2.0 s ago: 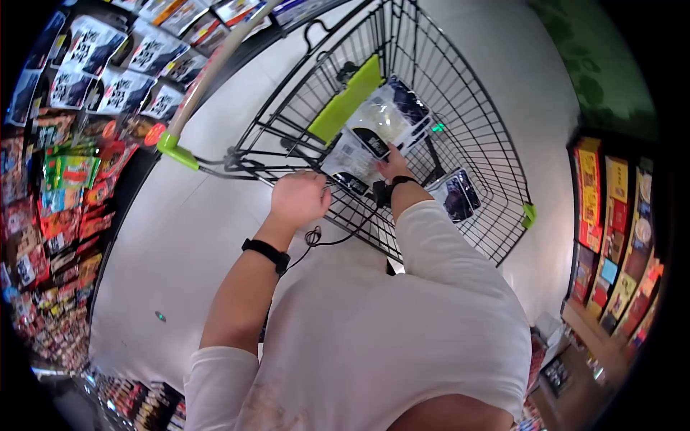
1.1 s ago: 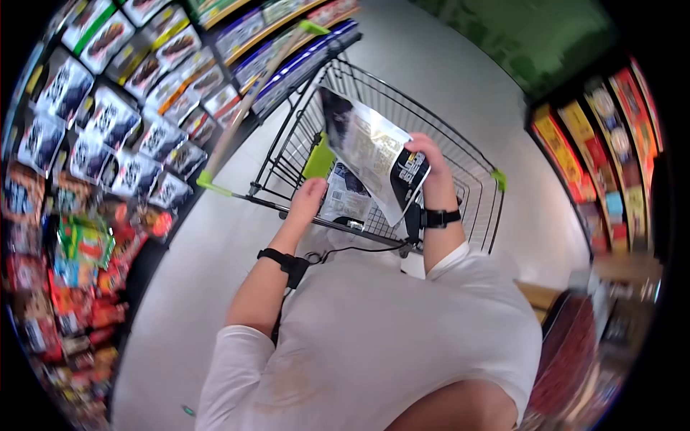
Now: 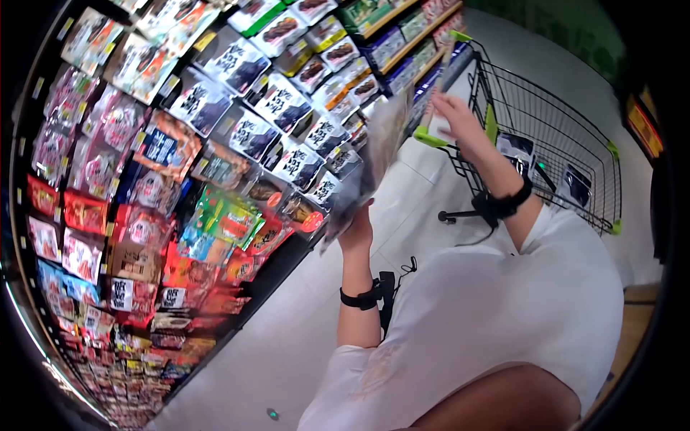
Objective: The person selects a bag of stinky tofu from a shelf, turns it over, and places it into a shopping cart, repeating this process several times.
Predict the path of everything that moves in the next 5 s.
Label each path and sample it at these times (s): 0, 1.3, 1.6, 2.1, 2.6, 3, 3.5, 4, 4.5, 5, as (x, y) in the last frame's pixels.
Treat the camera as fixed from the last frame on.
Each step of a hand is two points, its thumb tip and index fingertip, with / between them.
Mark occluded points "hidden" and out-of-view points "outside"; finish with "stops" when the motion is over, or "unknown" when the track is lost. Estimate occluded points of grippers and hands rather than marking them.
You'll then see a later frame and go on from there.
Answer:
black-and-white stinky tofu bag: (367, 167) (267, 149) (256, 140) (240, 137) (237, 134) (239, 136) (238, 132) (241, 134) stops
left hand: (366, 196)/(357, 180) (251, 166)/(249, 164) (232, 146)/(229, 146) (225, 138)/(221, 138) (221, 134)/(217, 134) (222, 137)/(219, 139) (228, 139)/(218, 138) (239, 138)/(225, 137) (240, 139)/(235, 137) (233, 142)/(233, 144)
right hand: (434, 95)/(425, 104) (259, 123)/(262, 125) (250, 121)/(254, 122) (236, 118)/(239, 120) (235, 117)/(239, 119) (236, 120)/(239, 121) (233, 117)/(237, 115) (240, 128)/(244, 106) (244, 130)/(252, 113) (244, 115)/(247, 110)

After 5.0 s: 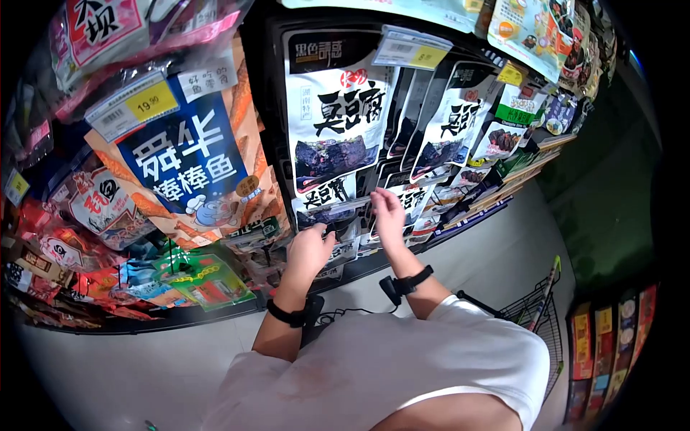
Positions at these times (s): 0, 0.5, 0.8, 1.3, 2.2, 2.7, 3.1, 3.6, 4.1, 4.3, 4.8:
black-and-white stinky tofu bag: (340, 110) (333, 107) (335, 109) (370, 132) (345, 96) (349, 98) (343, 114) stops
left hand: (332, 234)/(321, 224) (361, 248)/(349, 233) (361, 258)/(349, 243) (406, 278)/(396, 261) (364, 114)/(344, 86) (370, 126)/(349, 83) (341, 228)/(335, 222) (345, 222)/(338, 201) (404, 277)/(400, 258) (456, 313)/(458, 298) (491, 381)/(495, 365)
right hand: (371, 194)/(376, 185) (320, 141)/(320, 94) (327, 145)/(325, 100) (428, 259)/(431, 238) (489, 315)/(485, 309) (478, 313)/(474, 307) (478, 317)/(474, 311) (481, 323)/(477, 317) (495, 339)/(492, 332) (501, 347)/(498, 341) (507, 372)/(503, 365)

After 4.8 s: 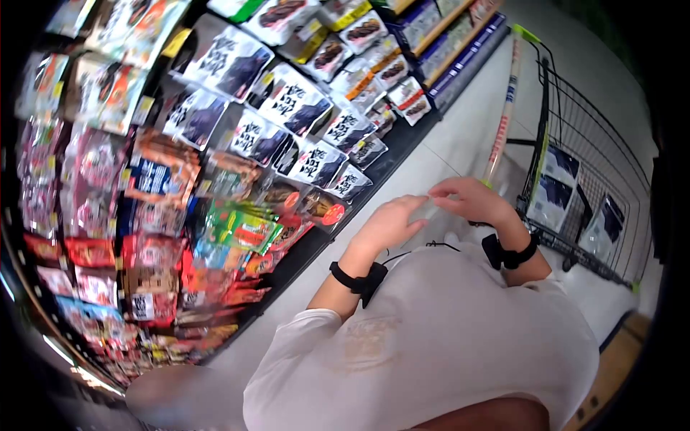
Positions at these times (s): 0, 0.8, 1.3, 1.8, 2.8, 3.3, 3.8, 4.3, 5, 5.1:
black-and-white stinky tofu bag: (560, 164) (560, 164) (560, 164) (560, 164) (560, 164) (565, 172) (591, 133) (376, 332) (262, 285) (262, 281)
left hand: (424, 220)/(425, 195) (486, 344)/(482, 327) (550, 293)/(546, 268) (574, 251)/(571, 229) (559, 257)/(550, 243) (553, 257)/(548, 243) (500, 281)/(501, 268) (305, 351)/(324, 333) (247, 288)/(251, 286) (246, 283)/(250, 282)
right hand: (439, 201)/(433, 192) (473, 345)/(466, 333) (615, 144)/(607, 152) (559, 172)/(558, 172) (556, 195)/(554, 196) (575, 185)/(572, 182) (639, 232)/(632, 212) (405, 354)/(363, 366) (241, 243)/(234, 229) (242, 246)/(235, 231)

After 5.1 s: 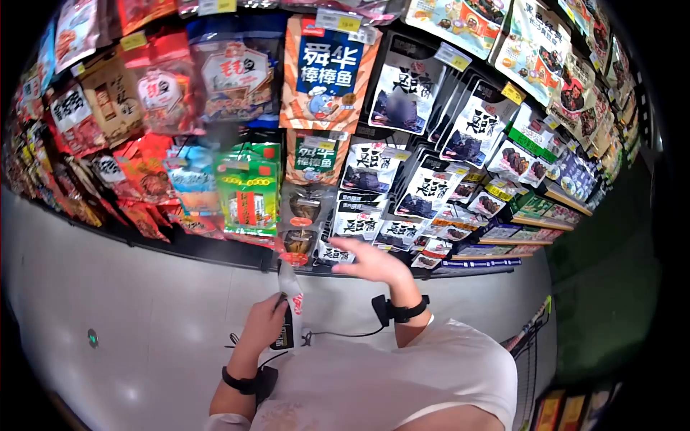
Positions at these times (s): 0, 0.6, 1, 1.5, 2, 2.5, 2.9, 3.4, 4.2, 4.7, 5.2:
black-and-white stinky tofu bag: (289, 307) (327, 251) (361, 244) (413, 236) (414, 232) (404, 226) (399, 227) (401, 232) (405, 200) (413, 196) (416, 200)
black-and-white stinky tofu bag: (405, 86) (405, 86) (405, 86) (405, 86) (417, 83) (415, 79) (416, 87) (415, 89) (421, 93) stops
left hand: (285, 301)/(284, 300) (315, 246)/(310, 245) (356, 220)/(352, 219) (395, 99)/(381, 78) (408, 89)/(405, 85) (408, 84)/(392, 68) (397, 81)/(386, 67) (402, 83)/(389, 72) (397, 80)/(393, 74) (399, 75)/(389, 73) (397, 66)/(385, 69)
right hand: (336, 267)/(332, 238) (339, 248)/(342, 250) (379, 230)/(380, 239) (442, 223)/(446, 231) (437, 216)/(437, 221) (429, 212)/(427, 215) (425, 214)/(423, 216) (427, 219)/(425, 221) (438, 179)/(434, 178) (446, 179)/(441, 178) (450, 179)/(445, 179)

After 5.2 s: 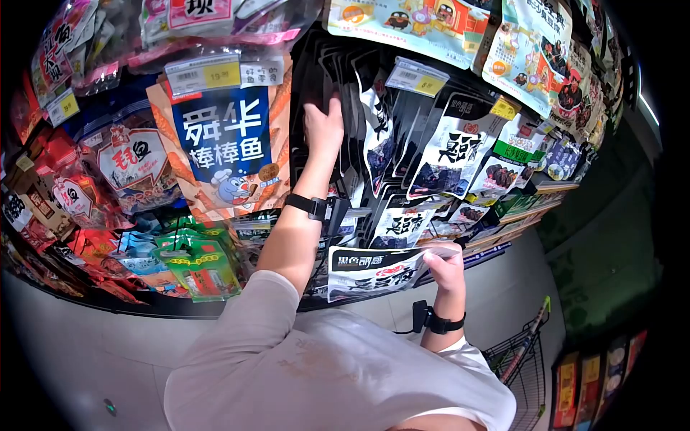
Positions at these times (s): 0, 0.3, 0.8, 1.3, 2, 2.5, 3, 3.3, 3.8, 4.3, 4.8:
black-and-white stinky tofu bag: (384, 270) (388, 265) (391, 269) (390, 273) (393, 276) (392, 293) (392, 297) (379, 294) (378, 283) (393, 271) (381, 280)
black-and-white stinky tofu bag: (375, 124) (369, 121) (366, 121) (369, 123) (365, 127) (351, 124) stops
left hand: (334, 93)/(318, 97) (322, 79)/(310, 87) (304, 73)/(285, 70) (307, 70)/(304, 72) (305, 71)/(307, 77) (319, 194)/(321, 188) (314, 209)/(294, 197) (324, 219)/(298, 206) (321, 219)/(309, 212) (323, 220)/(309, 210) (305, 201)/(293, 196)
right hand: (424, 255)/(418, 250) (428, 254)/(421, 250) (432, 253)/(426, 249) (433, 256)/(426, 252) (432, 262)/(426, 262) (425, 280)/(417, 277) (419, 282)/(411, 282) (410, 278)/(401, 277) (412, 265)/(403, 265) (424, 250)/(415, 250) (414, 264)/(405, 261)

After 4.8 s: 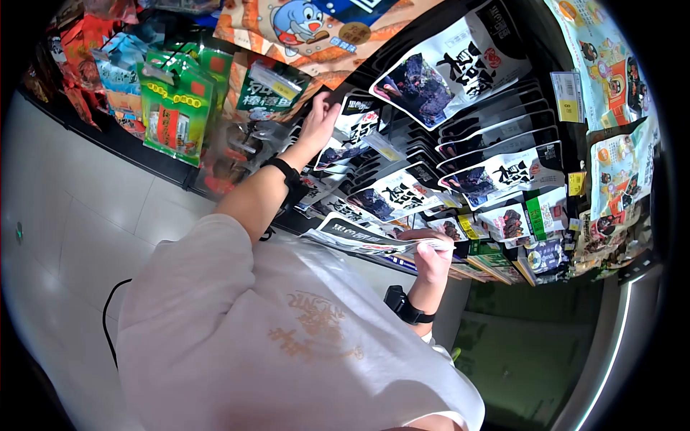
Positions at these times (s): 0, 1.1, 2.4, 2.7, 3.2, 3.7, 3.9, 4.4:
black-and-white stinky tofu bag: (372, 238) (389, 237) (385, 235) (384, 232) (390, 240) (390, 239) (389, 235) (396, 235)
black-and-white stinky tofu bag: (453, 70) (453, 70) (453, 70) (453, 70) (453, 70) (484, 76) (483, 70) (449, 53)
left hand: (338, 105)/(327, 92) (346, 82)/(346, 79) (344, 53)/(347, 45) (353, 43)/(355, 41) (359, 61)/(357, 54) (428, 118)/(446, 97) (493, 138)/(504, 119) (486, 55)/(498, 40)
right hand: (419, 245)/(408, 235) (430, 245)/(423, 236) (421, 241)/(416, 237) (421, 239)/(417, 235) (423, 246)/(419, 242) (422, 246)/(420, 237) (424, 240)/(423, 231) (430, 241)/(427, 234)

